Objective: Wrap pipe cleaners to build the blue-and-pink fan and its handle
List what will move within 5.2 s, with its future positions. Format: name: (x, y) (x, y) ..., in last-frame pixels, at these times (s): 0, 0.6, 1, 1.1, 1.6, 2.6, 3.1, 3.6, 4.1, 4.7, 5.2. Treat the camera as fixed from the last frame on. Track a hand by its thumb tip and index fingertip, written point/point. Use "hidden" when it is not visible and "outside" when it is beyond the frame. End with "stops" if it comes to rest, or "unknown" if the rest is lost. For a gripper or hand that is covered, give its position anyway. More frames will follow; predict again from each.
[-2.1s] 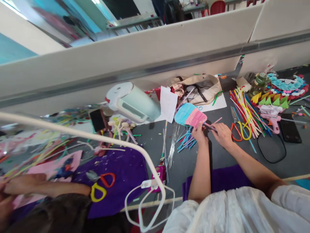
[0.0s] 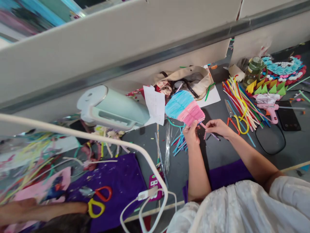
blue-and-pink pipe cleaner fan: (185, 110) (185, 113) (181, 116) (181, 115) (182, 111) (177, 118) (179, 113) (179, 114) (178, 115) (177, 113) (176, 117)
pink pipe cleaner: (206, 131) (204, 132) (204, 128) (205, 126) (206, 129) (205, 121) (201, 132) (201, 133) (201, 131) (206, 127) (205, 125)
left hand: (196, 120)/(195, 123) (195, 120)/(194, 123) (195, 121)/(194, 123) (194, 121)/(194, 123) (194, 122)/(194, 123) (191, 122)/(191, 123) stops

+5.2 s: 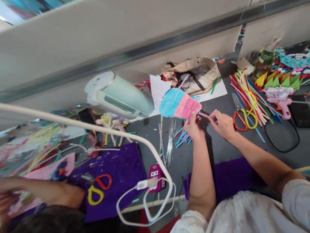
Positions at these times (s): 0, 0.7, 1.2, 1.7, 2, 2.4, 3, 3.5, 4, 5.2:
pink pipe cleaner: (210, 116) (208, 118) (207, 122) (207, 122) (207, 121) (209, 120) (208, 119) (207, 115) (207, 115) (206, 121)
right hand: (210, 119)/(211, 119) (209, 120)/(208, 120) (207, 123)/(209, 123) (208, 122)/(209, 124) (210, 123)/(209, 123) (210, 120)/(211, 121) (208, 119)/(209, 122) (209, 120)/(209, 119) (211, 118)/(210, 117) (208, 123)/(208, 126)

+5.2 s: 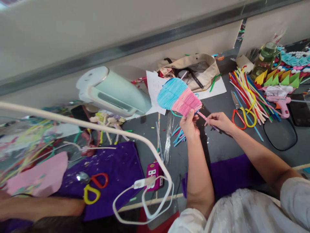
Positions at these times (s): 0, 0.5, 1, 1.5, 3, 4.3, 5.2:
blue-and-pink pipe cleaner fan: (180, 98) (179, 102) (177, 102) (176, 100) (179, 106) (179, 96) (177, 103)
pink pipe cleaner: (205, 119) (204, 120) (204, 119) (205, 116) (207, 113) (205, 117) (206, 115)
right hand: (206, 122)/(206, 124) (208, 124)/(206, 123) (206, 122)/(206, 122) (207, 119)/(208, 121) (212, 115)/(210, 114) (207, 122)/(208, 118) (209, 118)/(209, 118)

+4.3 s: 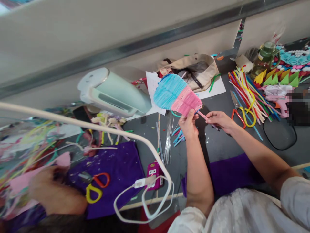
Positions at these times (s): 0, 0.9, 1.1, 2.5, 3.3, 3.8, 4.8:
blue-and-pink pipe cleaner fan: (178, 96) (177, 103) (176, 102) (172, 103) (178, 96) (206, 93) (215, 83)
pink pipe cleaner: (204, 117) (205, 115) (204, 115) (203, 112) (206, 117) (214, 118) (221, 113)
left hand: (194, 109)/(192, 111) (191, 109)/(190, 111) (189, 109)/(190, 112) (188, 107)/(190, 109) (191, 107)/(191, 106) (202, 107)/(207, 107) (223, 116)/(221, 110)
right hand: (206, 122)/(207, 118) (208, 118)/(209, 118) (207, 119)/(208, 120) (210, 115)/(208, 115) (209, 113)/(208, 114) (217, 106)/(217, 105) (221, 104)/(220, 103)

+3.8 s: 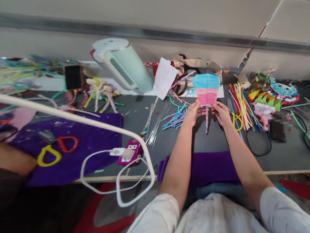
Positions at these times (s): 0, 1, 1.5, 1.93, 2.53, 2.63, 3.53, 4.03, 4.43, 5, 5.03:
blue-and-pink pipe cleaner fan: (207, 91) (217, 86) (222, 86) (212, 80) (198, 73) (198, 72) (200, 70) (200, 70) (206, 72) (218, 78) (218, 78)
pink pipe cleaner: (207, 115) (215, 112) (215, 112) (211, 107) (203, 101) (204, 102) (205, 102) (204, 101) (208, 102) (214, 107) (214, 107)
long pink pipe cleaner: hidden hidden hidden hidden hidden (250, 107) (252, 106) (274, 93) (206, 125) (199, 106) (199, 106)
left hand: (201, 101)/(204, 104) (216, 115)/(215, 110) (215, 116)/(215, 113) (214, 114)/(212, 108) (207, 106)/(204, 100) (207, 106)/(204, 100) (207, 107)/(206, 100) (207, 107)/(206, 101) (210, 109)/(209, 102) (215, 113)/(215, 109) (216, 113)/(215, 109)
right hand: (213, 105)/(213, 105) (217, 104)/(216, 104) (221, 103)/(219, 102) (223, 101)/(221, 99) (250, 103)/(247, 103) (254, 109)/(251, 109) (259, 108)/(257, 107) outside (223, 94)/(224, 100) (219, 98)/(220, 102) (219, 97)/(221, 102)

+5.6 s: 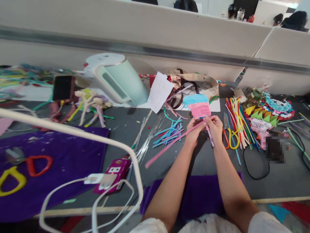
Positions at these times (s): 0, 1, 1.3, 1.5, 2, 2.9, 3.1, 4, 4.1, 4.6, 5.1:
blue-and-pink pipe cleaner fan: (199, 107) (194, 104) (192, 103) (194, 102) (196, 103) (193, 102) (194, 102) (201, 102) (200, 102) (197, 100) (207, 104)
pink pipe cleaner: (209, 131) (197, 130) (196, 129) (197, 129) (198, 130) (197, 130) (197, 130) (203, 132) (204, 132) (199, 132) (202, 134)
long pink pipe cleaner: (177, 140) (189, 121) (189, 120) (193, 121) (195, 121) (194, 121) (194, 121) (200, 119) (200, 120) (206, 121) (214, 127)
left hand: (207, 123)/(204, 117) (195, 118)/(194, 122) (195, 118)/(193, 121) (196, 119)/(194, 122) (196, 120)/(196, 122) (194, 120)/(195, 124) (194, 121)/(195, 125) (206, 124)/(203, 120) (206, 124)/(202, 121) (202, 122)/(198, 120) (206, 125)/(204, 122)
right hand: (206, 117)/(209, 121) (215, 116)/(217, 119) (213, 116)/(215, 119) (206, 119)/(207, 119) (209, 117)/(210, 120) (205, 118)/(207, 119) (202, 119)/(203, 119) (208, 118)/(208, 119) (209, 118)/(209, 119) (218, 116)/(214, 117) (211, 117)/(211, 120)

